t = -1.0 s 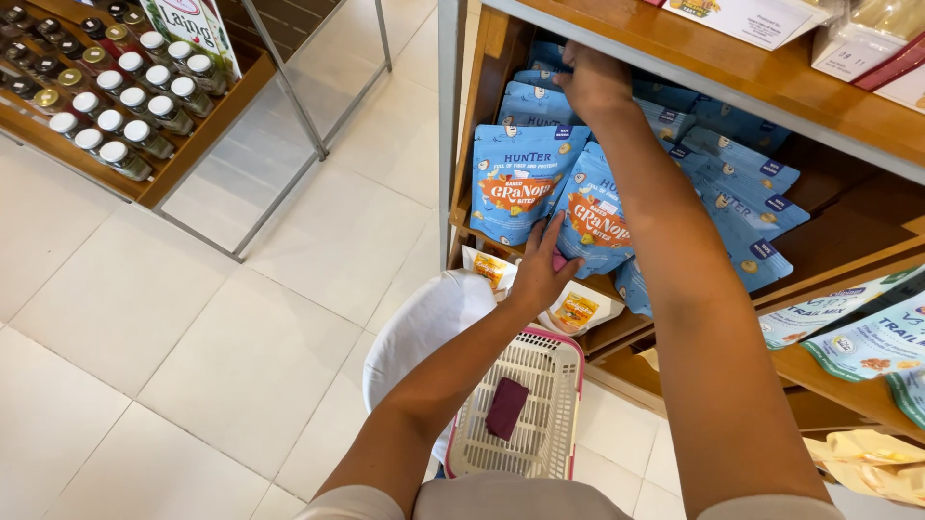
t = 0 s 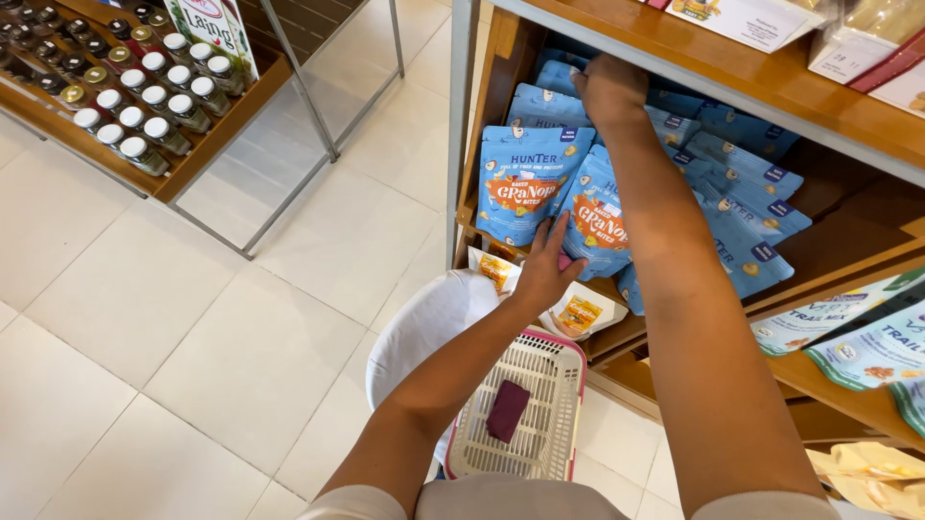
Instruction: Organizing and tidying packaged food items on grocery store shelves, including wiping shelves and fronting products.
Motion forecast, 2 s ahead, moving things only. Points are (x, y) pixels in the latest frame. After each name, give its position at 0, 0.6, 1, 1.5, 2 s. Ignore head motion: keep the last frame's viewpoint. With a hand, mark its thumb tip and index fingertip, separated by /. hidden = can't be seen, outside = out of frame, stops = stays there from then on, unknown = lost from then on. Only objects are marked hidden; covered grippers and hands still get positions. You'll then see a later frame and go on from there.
left hand: (587, 264)/(564, 212) (537, 249)/(520, 218) (522, 254)/(484, 212) (531, 253)/(490, 205) (584, 285)/(569, 232)
right hand: (575, 72)/(593, 78) (622, 139)/(625, 130) (618, 286)/(638, 261) (594, 271)/(630, 248) (589, 269)/(626, 248)

